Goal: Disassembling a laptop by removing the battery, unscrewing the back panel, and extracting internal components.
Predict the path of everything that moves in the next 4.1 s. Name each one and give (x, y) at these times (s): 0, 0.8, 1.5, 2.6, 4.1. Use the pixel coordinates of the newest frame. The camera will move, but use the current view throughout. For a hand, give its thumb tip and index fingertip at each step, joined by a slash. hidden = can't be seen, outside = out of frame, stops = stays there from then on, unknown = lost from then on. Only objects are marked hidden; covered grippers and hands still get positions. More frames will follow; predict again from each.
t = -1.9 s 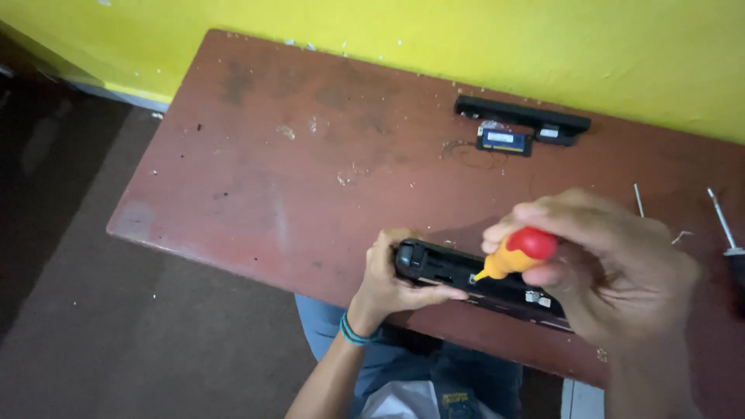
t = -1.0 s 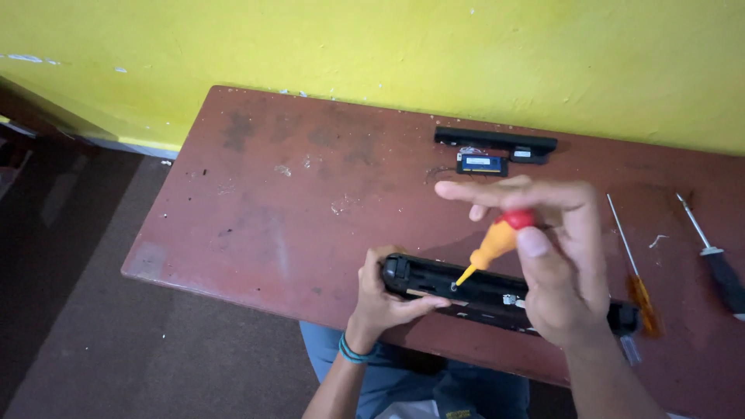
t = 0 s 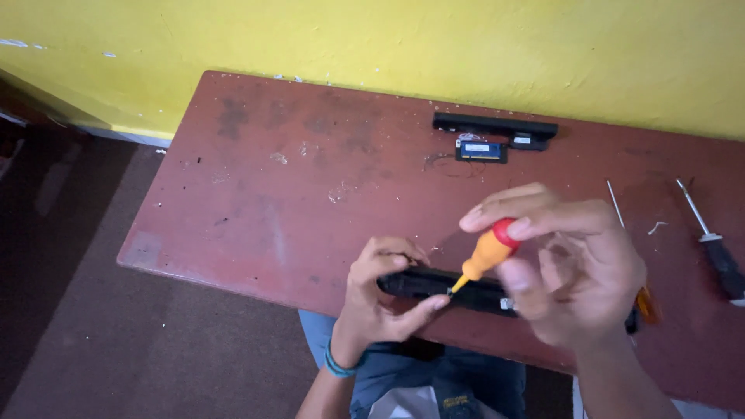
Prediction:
yellow screwdriver with red cap: (485, 254) (485, 258) (481, 269) (498, 254) hidden
left hand: (443, 297)/(403, 260) (458, 316)/(447, 287) (455, 311)/(444, 290) (454, 307)/(444, 289) (370, 247)/(369, 241)
right hand: (504, 259)/(519, 232) (502, 264)/(494, 232) (473, 288)/(497, 262) (489, 271)/(521, 216) unknown

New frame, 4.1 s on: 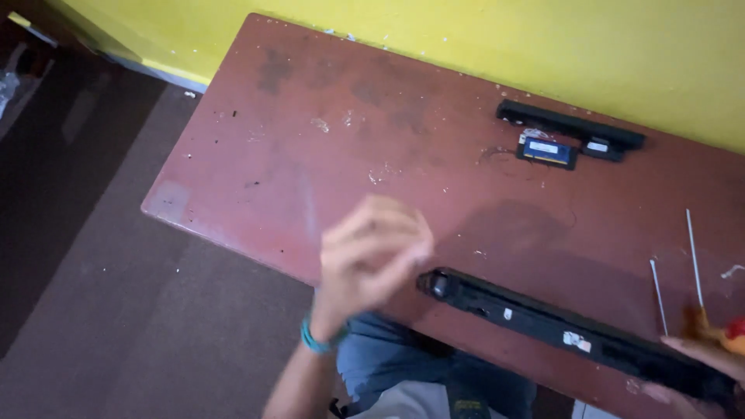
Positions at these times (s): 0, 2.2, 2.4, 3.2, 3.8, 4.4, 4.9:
yellow screwdriver with red cap: hidden hidden hidden outside (730, 352) (688, 371) (681, 351)
black laptop: hidden hidden hidden (591, 323) (583, 325) (579, 327) (579, 342)
left hand: (425, 254)/(425, 247) (349, 82)/(349, 82) (358, 67)/(344, 74) (541, 325)/(514, 277) (537, 330)/(513, 282) (522, 325)/(534, 298) (581, 361)/(554, 299)

